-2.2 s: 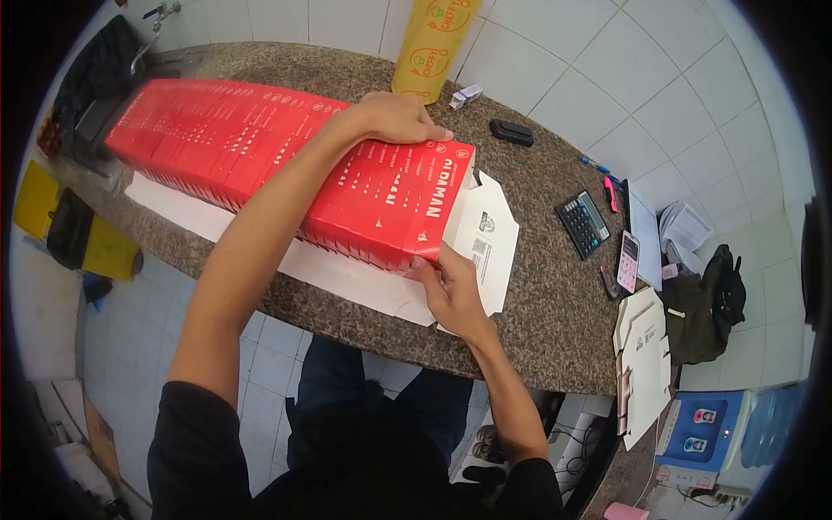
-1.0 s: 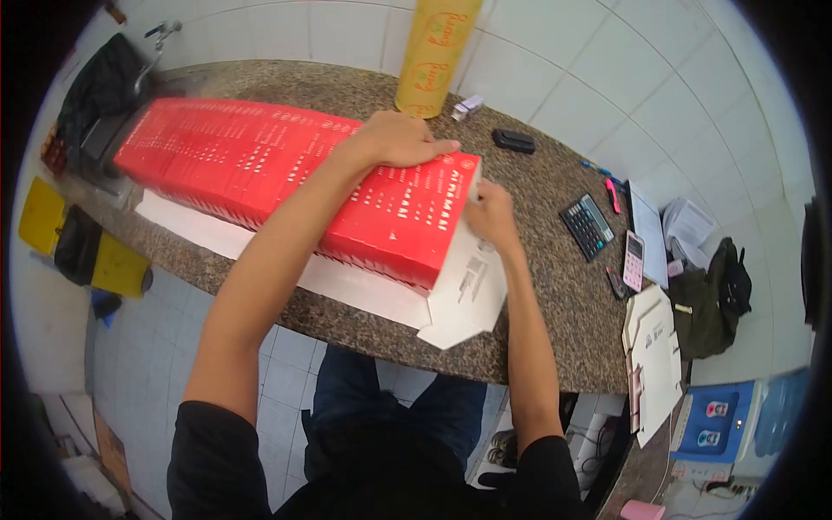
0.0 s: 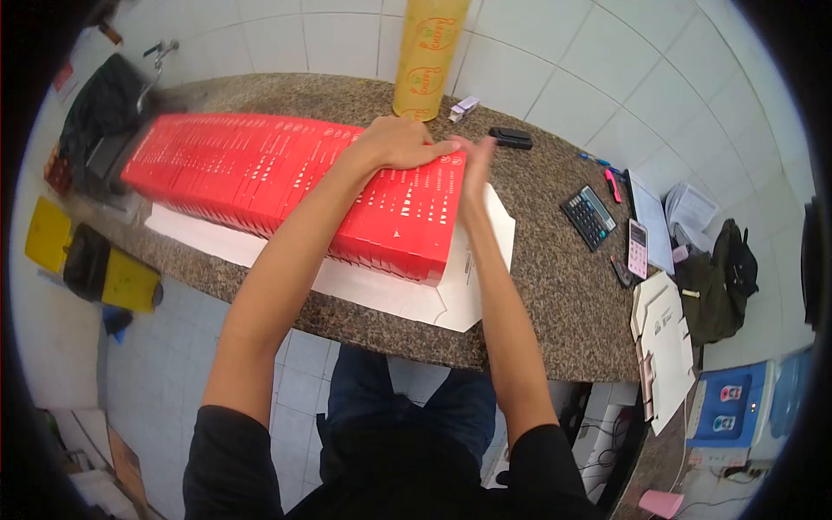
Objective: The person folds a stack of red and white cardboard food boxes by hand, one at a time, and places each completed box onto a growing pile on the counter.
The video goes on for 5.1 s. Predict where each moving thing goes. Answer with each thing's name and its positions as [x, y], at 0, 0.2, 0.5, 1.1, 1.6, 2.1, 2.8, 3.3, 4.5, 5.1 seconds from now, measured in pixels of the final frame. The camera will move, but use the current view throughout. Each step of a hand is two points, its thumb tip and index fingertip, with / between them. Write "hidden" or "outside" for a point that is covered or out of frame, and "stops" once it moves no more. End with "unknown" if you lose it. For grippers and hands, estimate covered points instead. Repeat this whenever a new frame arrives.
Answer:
red and white cardboard food box: [667, 348] [667, 348] [667, 348] [674, 356] [672, 359] [674, 361] [551, 332] [564, 332] [613, 305] [613, 368]
left hand: [458, 146]/[425, 154] [457, 145]/[418, 154] [458, 146]/[418, 155] [458, 144]/[428, 141] [450, 153]/[445, 139] [571, 297]/[588, 272] [551, 347]/[554, 338] [582, 333]/[580, 318] [617, 334]/[634, 332] [600, 366]/[614, 349]
right hand: [495, 140]/[455, 137] [494, 156]/[463, 160] [480, 221]/[430, 226] [659, 381]/[662, 380] [670, 393]/[671, 390] [711, 364]/[712, 365] [607, 373]/[621, 357] [586, 371]/[601, 354] [608, 394]/[637, 365] [651, 347]/[665, 325]

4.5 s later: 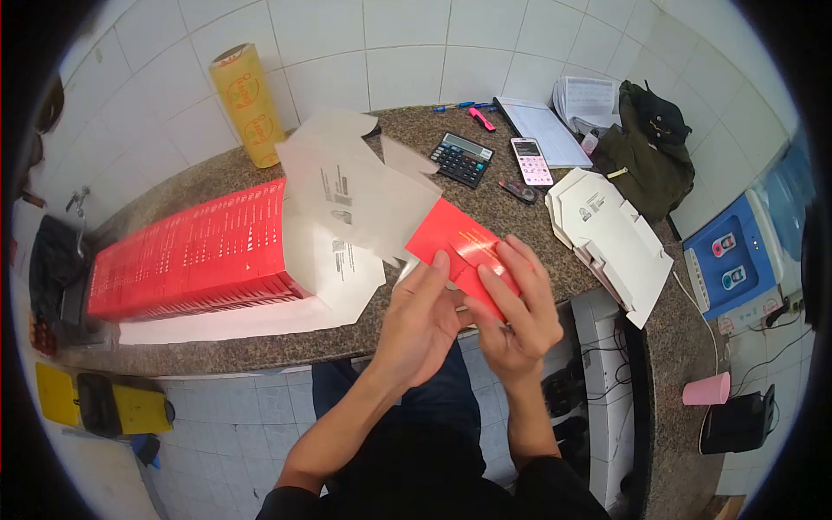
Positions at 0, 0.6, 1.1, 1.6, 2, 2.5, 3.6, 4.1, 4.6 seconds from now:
red and white cardboard food box: [410, 224] [481, 287] [437, 287] [384, 305] [412, 383] [418, 345] [399, 309] [363, 222] [305, 228]
left hand: [430, 249]/[468, 238] [451, 291]/[468, 266] [415, 257]/[423, 228] [375, 280]/[401, 282] [407, 282]/[426, 288] [384, 256]/[401, 267] [357, 284]/[336, 259] [289, 136]/[297, 143] [289, 169]/[280, 191]
right hand: [461, 317]/[480, 270] [517, 242]/[523, 211] [453, 313]/[454, 287] [451, 345]/[444, 330] [462, 323]/[455, 312] [460, 300]/[456, 279] [485, 282]/[470, 262] [390, 296]/[373, 291] [301, 275]/[284, 269]

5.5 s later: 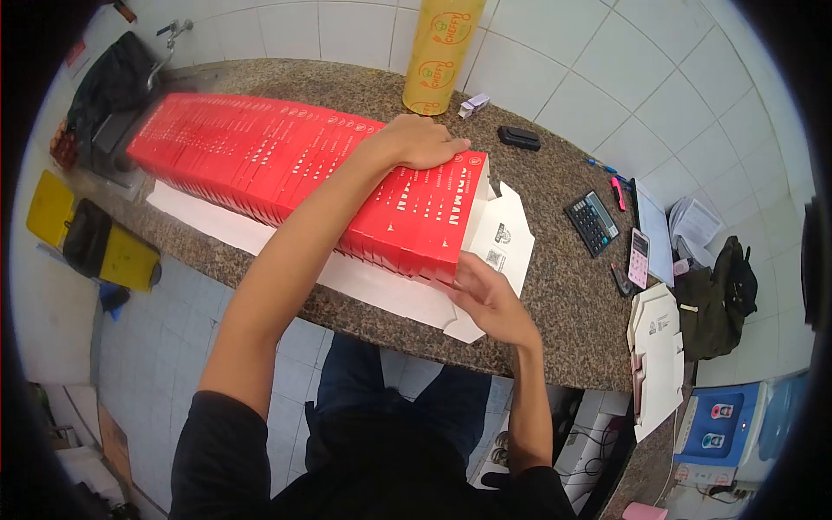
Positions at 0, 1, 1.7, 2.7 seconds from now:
right hand: [445, 281]/[432, 249] [500, 149]/[467, 157] [495, 229]/[445, 223] [660, 386]/[652, 389]

